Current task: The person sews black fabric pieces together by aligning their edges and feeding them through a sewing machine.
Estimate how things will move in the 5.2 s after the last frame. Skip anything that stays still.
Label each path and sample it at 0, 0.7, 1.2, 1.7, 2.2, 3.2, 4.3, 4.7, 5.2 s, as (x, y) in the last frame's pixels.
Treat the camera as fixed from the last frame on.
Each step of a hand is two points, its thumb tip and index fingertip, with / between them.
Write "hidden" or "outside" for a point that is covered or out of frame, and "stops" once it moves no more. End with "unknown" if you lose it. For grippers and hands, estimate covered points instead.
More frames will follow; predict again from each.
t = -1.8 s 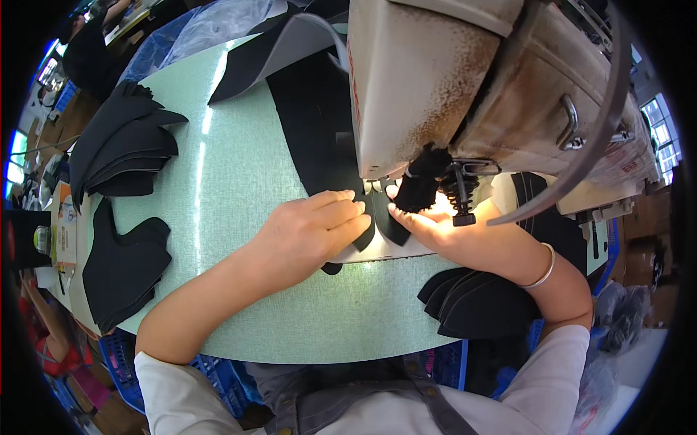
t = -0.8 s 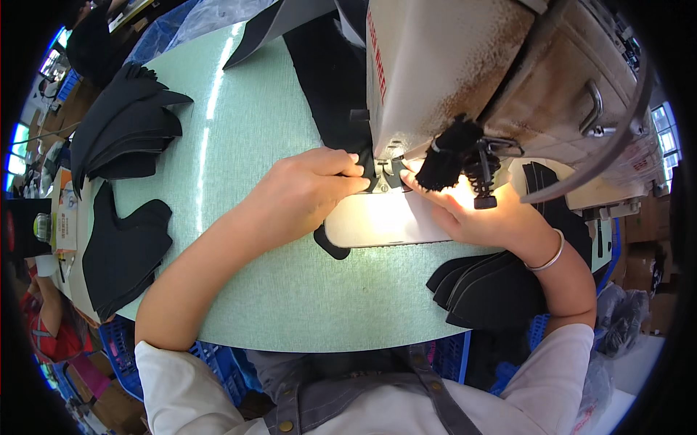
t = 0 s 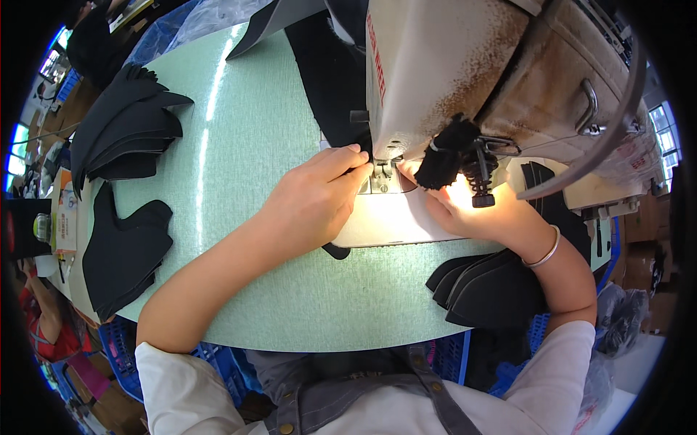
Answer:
black fabric piece with gray backing: (123, 246) (123, 246) (101, 242) (211, 303) (297, 272) (366, 246) (377, 272) (373, 266) (378, 249)
black fabric piece: (514, 278) (514, 278) (525, 270) (485, 299) (469, 265) (454, 250) (455, 249) (453, 246) (452, 238)
left hand: (343, 195)/(362, 171) (169, 262)/(130, 208) (117, 260)/(114, 247) (230, 322)/(211, 239) (265, 303)/(284, 258) (362, 286)/(372, 231) (363, 272)/(376, 224) (362, 269)/(376, 220) (360, 258)/(375, 210)
right hand: (425, 195)/(409, 179) (531, 293)/(522, 244) (527, 319)/(538, 259) (514, 300)/(505, 253) (457, 247)/(458, 234) (428, 272)/(406, 227) (436, 275)/(404, 228) (435, 275)/(401, 225) (431, 267)/(401, 221)

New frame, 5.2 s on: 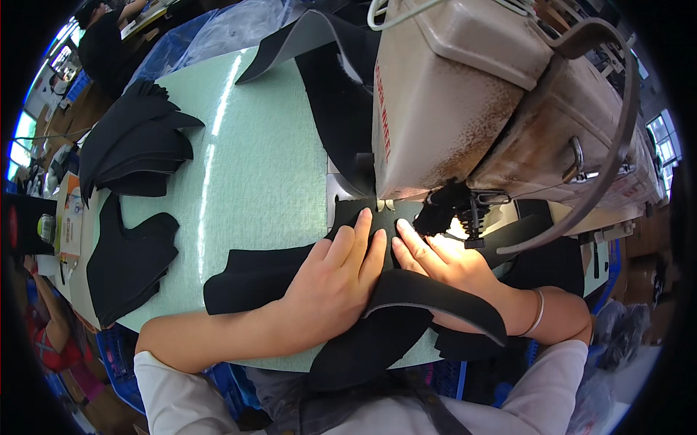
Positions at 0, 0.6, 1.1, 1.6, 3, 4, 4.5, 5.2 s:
black fabric piece with gray backing: (376, 277) (358, 261) (325, 220) (310, 206) (333, 179) (339, 164) (339, 158) (326, 128)
black fabric piece: (446, 266) (442, 264) (421, 261) (415, 240) (420, 245) (417, 236) (404, 240) (395, 220)
left hand: (359, 283)/(375, 239) (348, 287)/(373, 240) (347, 271)/(372, 234) (314, 269)/(364, 233) (326, 246)/(373, 233) (344, 246)/(372, 228) (342, 256)/(370, 239) (347, 250)/(367, 235)
right hand: (428, 293)/(400, 249) (429, 285)/(401, 246) (432, 271)/(411, 247) (435, 277)/(420, 248) (434, 248)/(423, 231) (427, 234)/(414, 218) (433, 244)/(412, 221) (419, 239)/(400, 220)

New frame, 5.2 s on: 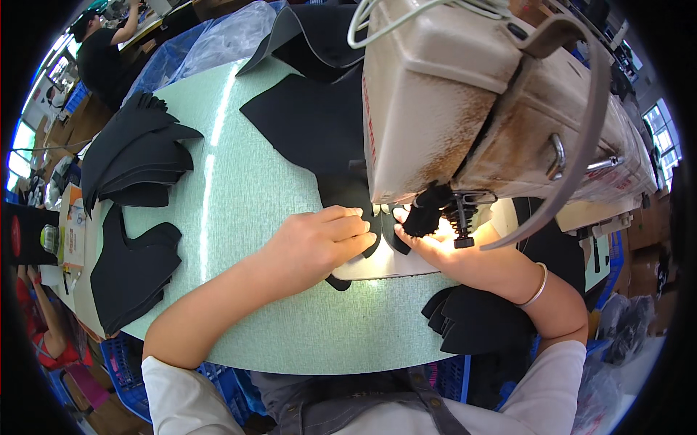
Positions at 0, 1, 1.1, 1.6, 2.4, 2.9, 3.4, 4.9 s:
black fabric piece with gray backing: (321, 136) (322, 120) (323, 117) (322, 106) (310, 99) stops
black fabric piece: (393, 223) (394, 200) (395, 199) hidden hidden hidden hidden hidden
left hand: (346, 254)/(366, 239) (347, 237)/(365, 220) (347, 234)/(365, 214) (349, 234)/(365, 210) (323, 202)/(338, 193) (336, 230)/(351, 218) (349, 234)/(367, 224) (424, 323)/(466, 251)
right hand: (418, 241)/(399, 224) (420, 224)/(413, 205) (419, 222)/(414, 206) (417, 228)/(401, 208) (425, 373)/(415, 372) (434, 372)/(429, 371) (438, 343)/(435, 349) (427, 377)/(423, 362)

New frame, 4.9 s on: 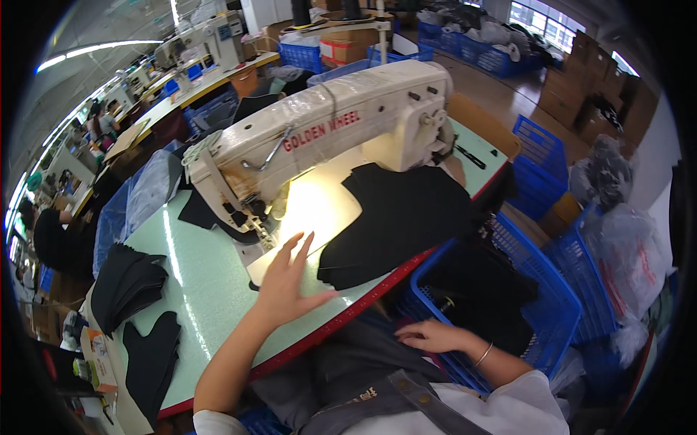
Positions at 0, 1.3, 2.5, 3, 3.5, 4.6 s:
black fabric piece with gray backing: (150, 359) (145, 356) (146, 359) (143, 359) (134, 365) (263, 291)
black fabric piece: (397, 217) (397, 217) (391, 214) (352, 240) (294, 285) (308, 257)
left hand: (332, 293)/(311, 233) (160, 367)/(148, 359) (181, 357)/(158, 342) (154, 372)/(143, 353) (133, 375)/(126, 358) (273, 300)/(269, 292)
right hand: (404, 342)/(395, 334) (431, 212)/(408, 190) (435, 210)/(413, 187) (403, 207)/(379, 184) (309, 272)/(302, 272) (309, 265)/(289, 250)

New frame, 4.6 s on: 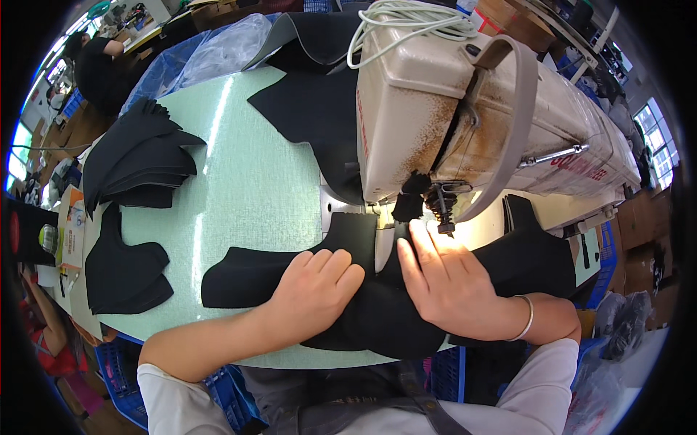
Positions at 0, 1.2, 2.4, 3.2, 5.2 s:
black fabric piece with gray backing: (343, 277) (363, 292) (361, 279) (355, 255) (331, 203)
black fabric piece: (436, 277) (424, 281) (422, 263) (420, 254) (417, 247)
left hand: (342, 287)/(345, 276) (346, 287)/(366, 248) (347, 272)/(371, 236) (338, 270)/(361, 237) (323, 250)/(374, 227)
right hand: (419, 275)/(409, 245) (416, 294)/(393, 263) (429, 289)/(389, 243) (430, 274)/(393, 244) (447, 242)/(423, 218)

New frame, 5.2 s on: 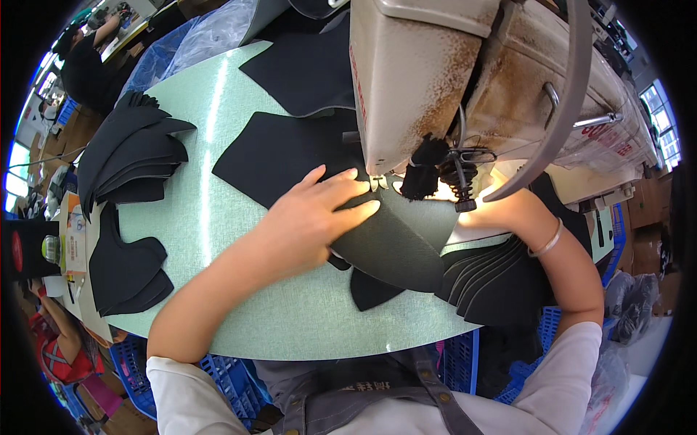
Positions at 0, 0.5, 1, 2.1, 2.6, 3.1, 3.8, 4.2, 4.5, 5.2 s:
black fabric piece with gray backing: (327, 179) (328, 170) (317, 157) (314, 140) (315, 136) (303, 110) (308, 97) (307, 94) (309, 92) (319, 76)
black fabric piece: (425, 223) (423, 227) (409, 230) (404, 225) (397, 221) (392, 199) (389, 184) (389, 178) (390, 176) (388, 80)
left hand: (323, 232)/(376, 204) (327, 225)/(370, 209) (340, 240)/(370, 217) (348, 241)/(372, 217) (350, 246)/(371, 223) (346, 225)/(362, 211) (344, 214)/(358, 203) (343, 217)/(355, 202) (345, 212)/(356, 196) outside/(312, 434)
right hand: (457, 217)/(431, 192) (451, 211)/(418, 193) (442, 231)/(396, 202) (435, 234)/(403, 206) (423, 238)/(399, 216) (435, 209)/(398, 190) (433, 205)/(403, 185) (430, 204)/(402, 180) (429, 207)/(402, 180) (434, 193)/(405, 177)

